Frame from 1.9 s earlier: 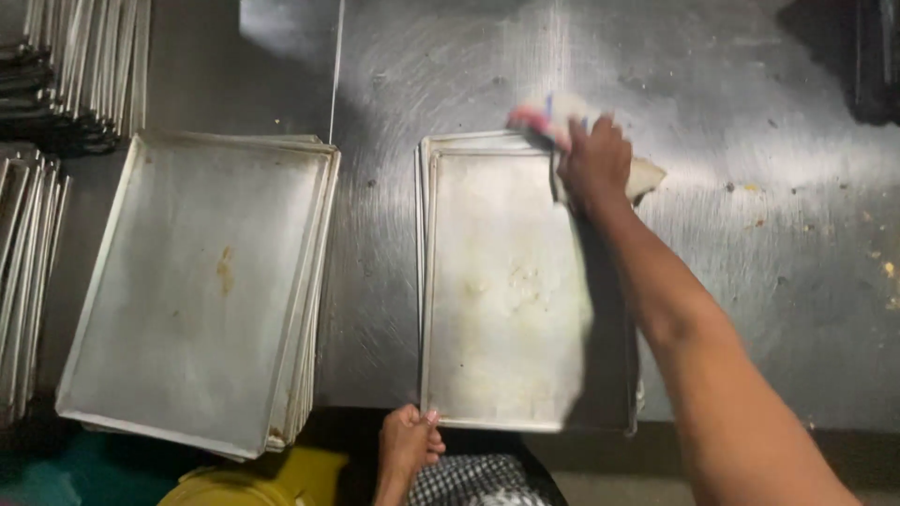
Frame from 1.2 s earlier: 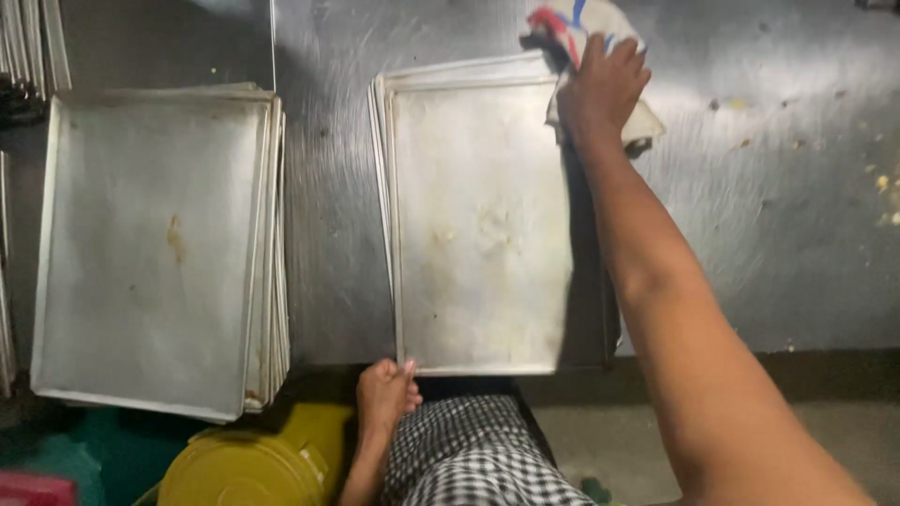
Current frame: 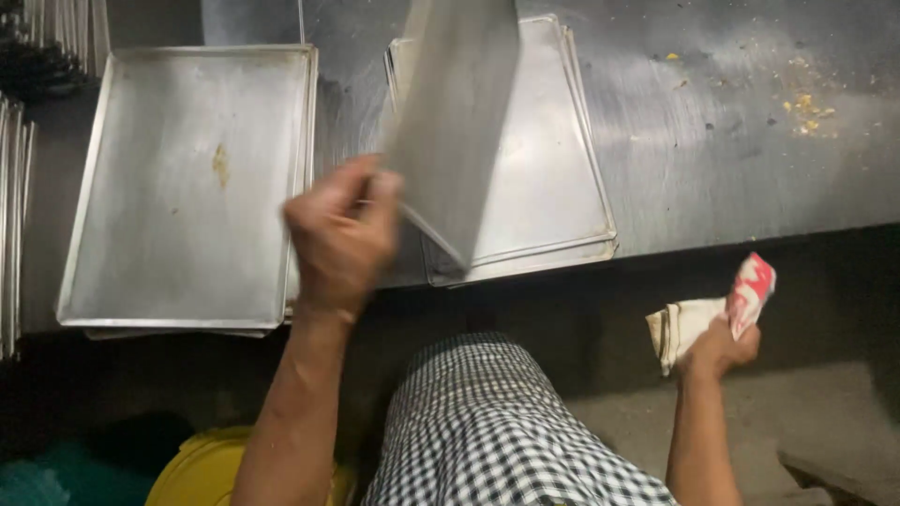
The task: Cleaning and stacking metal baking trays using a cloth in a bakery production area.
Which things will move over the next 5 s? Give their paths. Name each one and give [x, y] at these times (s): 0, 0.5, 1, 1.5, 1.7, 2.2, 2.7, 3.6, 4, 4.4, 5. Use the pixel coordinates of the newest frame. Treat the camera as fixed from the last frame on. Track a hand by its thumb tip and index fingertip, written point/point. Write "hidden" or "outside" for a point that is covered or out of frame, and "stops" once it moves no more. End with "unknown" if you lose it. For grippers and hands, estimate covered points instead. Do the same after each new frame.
white cloth with red and blue print: [714, 316] [628, 201] [460, 126] [543, 194] [612, 101] [606, 161] [599, 232] [440, 205] [429, 97] [456, 146] [492, 142]
metal baking tray: [450, 119] [472, 198] [522, 203] [516, 208] [507, 207] [357, 109] [220, 224] [212, 212] stops
metal baking tray: [534, 162] [534, 162] [534, 162] [534, 162] [534, 162] [534, 162] [534, 162] [497, 150] [492, 140] [490, 137] [497, 134]
left hand: [394, 190]/[394, 193] [460, 315]/[452, 319] [458, 303]/[449, 291] [466, 313]/[460, 302] [466, 310]/[462, 304] [188, 316]/[199, 284] [126, 366]/[151, 330] [434, 306]/[429, 306] [427, 292]/[424, 294] stops
right hand: [720, 313]/[732, 304] [647, 209]/[649, 198] [468, 144]/[451, 118] [551, 210]/[539, 184] [614, 112]/[628, 103] unknown

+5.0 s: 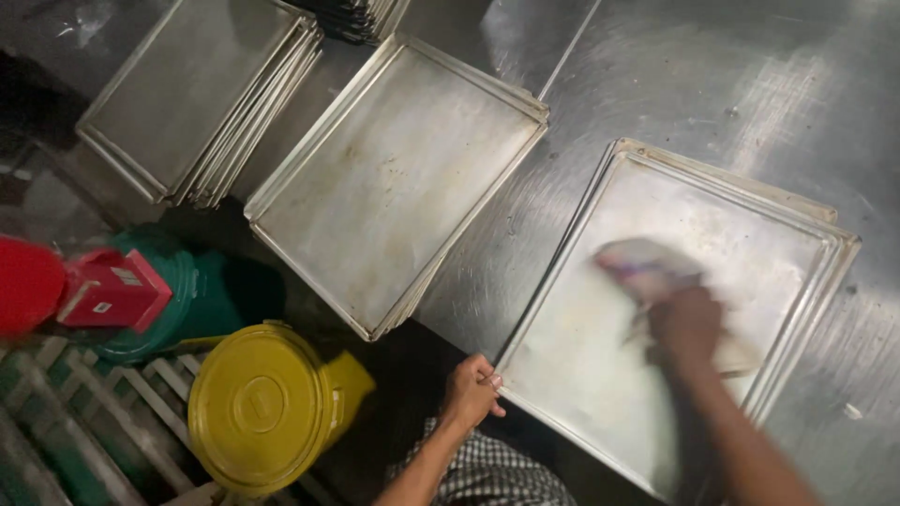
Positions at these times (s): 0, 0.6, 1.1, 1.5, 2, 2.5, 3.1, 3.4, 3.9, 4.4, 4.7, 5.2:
white cloth with red and blue print: [668, 288] [674, 273] [716, 456] [690, 462] [704, 505] outside [669, 288] [565, 363] [629, 402] [708, 449] [764, 482] [540, 325]
metal baking tray: [668, 323] [665, 329] [639, 336] [618, 341] [706, 296] [615, 389] [637, 365] [656, 353] [623, 367] [465, 159] [361, 225] [369, 180]
left hand: [499, 375]/[494, 379] [503, 379]/[496, 383] [496, 382]/[489, 385] [483, 387]/[476, 384] [531, 475]/[516, 466] [496, 463]/[490, 466] [510, 401]/[513, 392] [518, 398]/[521, 393] [500, 386]/[510, 382] [271, 310]/[273, 292] [250, 324]/[276, 306] [465, 367]/[468, 370]
right hand: [659, 308]/[675, 308] [643, 276]/[666, 253] [689, 470]/[714, 446] [676, 473]/[699, 450] unknown

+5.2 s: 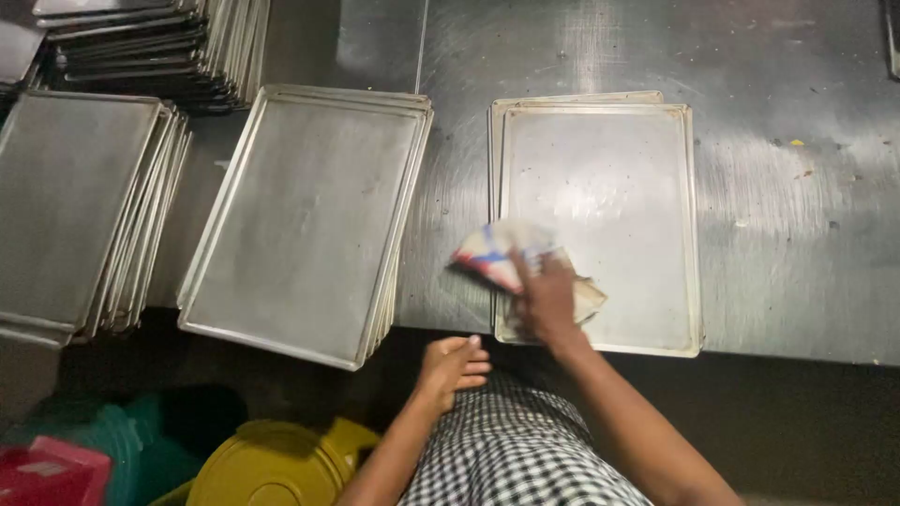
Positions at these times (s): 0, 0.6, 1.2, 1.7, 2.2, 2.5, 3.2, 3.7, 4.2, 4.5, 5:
white cloth with red and blue print: [520, 267] [543, 109] [586, 151] [581, 247] [659, 130] [519, 281] [808, 471] [748, 275] [550, 161] [527, 267] [765, 104]
metal baking tray: [598, 228] [605, 202] [602, 196] [603, 202] [599, 208] [581, 208] [579, 195] [574, 249] [565, 263] [573, 244] [556, 260]
left hand: [471, 340]/[475, 343] [502, 337]/[503, 354] [495, 322]/[499, 341] [492, 324]/[496, 344] [494, 322]/[496, 341] [481, 317]/[486, 331] [538, 277]/[534, 281] [501, 344]/[494, 345] [505, 354]/[499, 343] [507, 338]/[500, 329] [511, 313]/[506, 306]
right hand: [530, 291]/[520, 248] [535, 129]/[535, 95] [589, 186]/[594, 146] [584, 263]/[580, 225] [632, 143]/[654, 114] [527, 299]/[522, 259] [814, 470]/[828, 461] [732, 307]/[756, 278] [554, 191]/[544, 157] [538, 286]/[526, 249] [757, 133]/[777, 89]

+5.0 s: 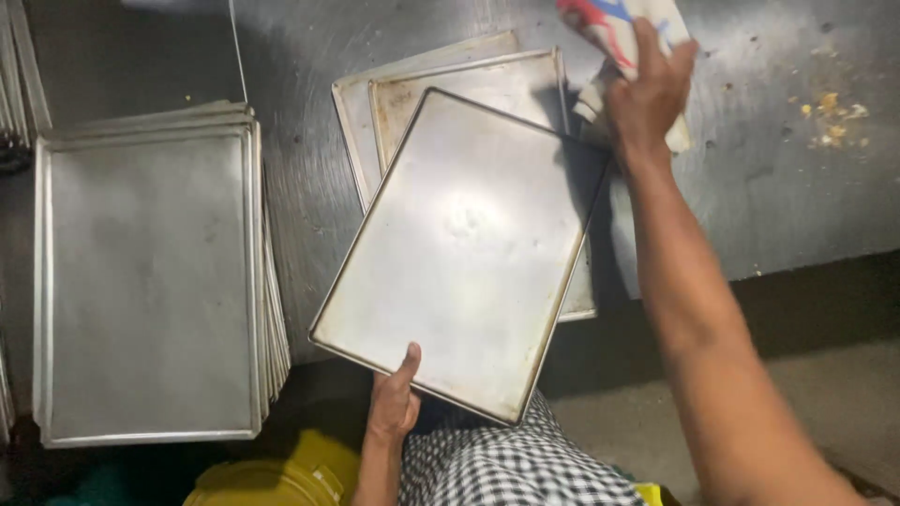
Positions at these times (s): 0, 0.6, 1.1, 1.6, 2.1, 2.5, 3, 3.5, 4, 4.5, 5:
white cloth with red and blue print: [629, 56] [602, 312] [475, 281] [420, 312] [411, 52] [490, 193] [499, 130] [603, 294] [727, 409] [577, 257] [503, 78]
metal baking tray: [464, 253] [180, 306] [155, 285] stops
metal baking tray with brown stains: [485, 84] [485, 84] [485, 84] [471, 217] [466, 185] [494, 173] [484, 200] [473, 227] [444, 238] [485, 285] [498, 268]
left hand: [414, 345]/[412, 331] outside/[67, 489] [279, 444]/[273, 432] [417, 344]/[418, 360] [411, 335]/[410, 353] [423, 340]/[422, 356] [421, 344]/[416, 358] [400, 343]/[400, 357] [354, 476]/[351, 463] [414, 367]/[411, 373] [425, 362]/[427, 358]
right hand: [627, 90]/[637, 38] [608, 324]/[628, 302] [469, 304]/[470, 268] [423, 348]/[410, 308] [407, 85]/[402, 59] [495, 211]/[480, 174] [474, 149]/[489, 116] [600, 307]/[608, 275] [721, 406]/[743, 396] [544, 292]/[572, 276] [491, 127]/[487, 84]

